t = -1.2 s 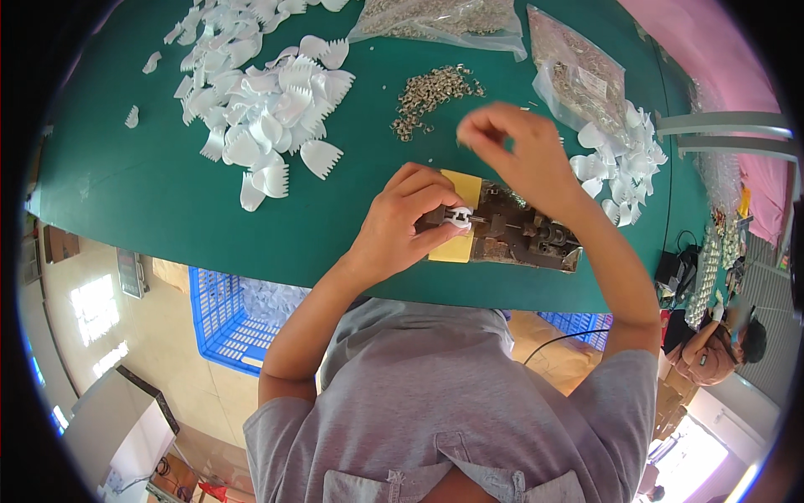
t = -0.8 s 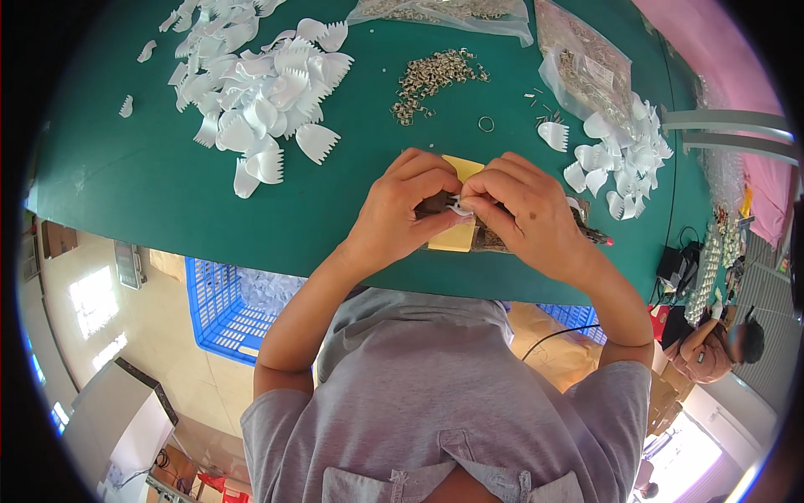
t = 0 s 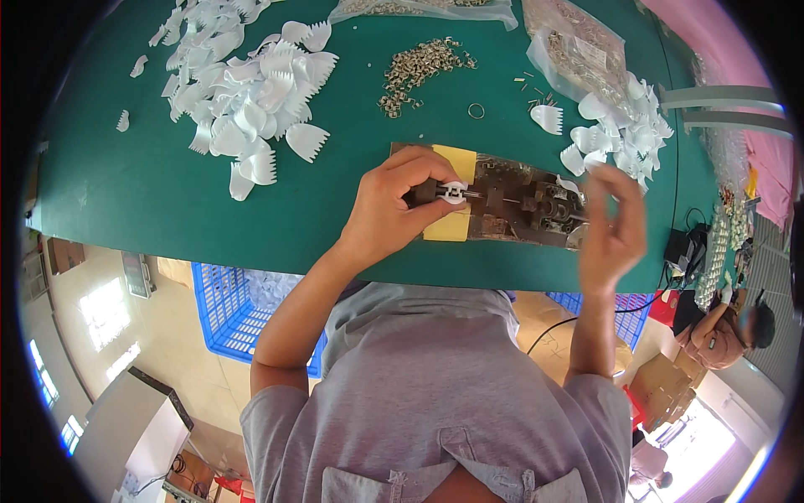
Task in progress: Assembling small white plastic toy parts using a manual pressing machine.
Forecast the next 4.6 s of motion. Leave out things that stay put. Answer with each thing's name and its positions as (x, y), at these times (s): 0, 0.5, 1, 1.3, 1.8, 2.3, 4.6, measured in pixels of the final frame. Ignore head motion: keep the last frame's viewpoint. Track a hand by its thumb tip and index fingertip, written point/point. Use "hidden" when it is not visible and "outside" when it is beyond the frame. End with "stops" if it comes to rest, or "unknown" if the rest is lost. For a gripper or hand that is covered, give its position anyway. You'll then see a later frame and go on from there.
white toothed plastic clip half: (305, 141) (305, 141) (305, 141) (305, 141) (305, 141) (308, 138) (449, 198)
white toothed plastic clip half: (546, 118) (546, 118) (546, 118) (546, 118) (546, 118) (544, 115) (452, 184)
left hand: (450, 204)/(449, 184) (459, 199)/(450, 182) (458, 195)/(458, 179) (452, 203)/(450, 185) (248, 234)/(237, 214) (310, 145)/(313, 125) (450, 207)/(445, 180)
right hand: (590, 182)/(593, 169) (660, 221)/(643, 224) (694, 220)/(673, 243) (689, 215)/(665, 246) (665, 202)/(653, 225) (548, 124)/(541, 105) (537, 113)/(543, 110)

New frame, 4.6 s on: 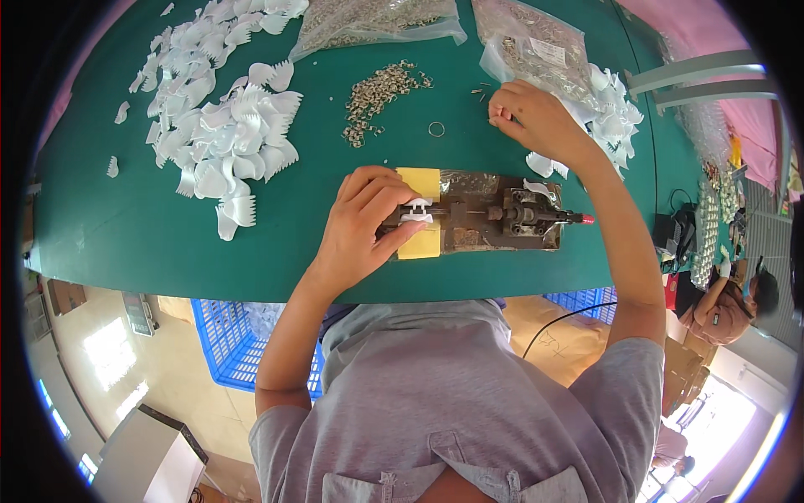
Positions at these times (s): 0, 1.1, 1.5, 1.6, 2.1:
small metal spring: hidden hidden (383, 131) (392, 135) (429, 200)
right hand: (498, 121)/(503, 117) (413, 133)/(418, 129) (390, 133)/(395, 129) (403, 137)/(407, 132) (440, 201)/(437, 193)

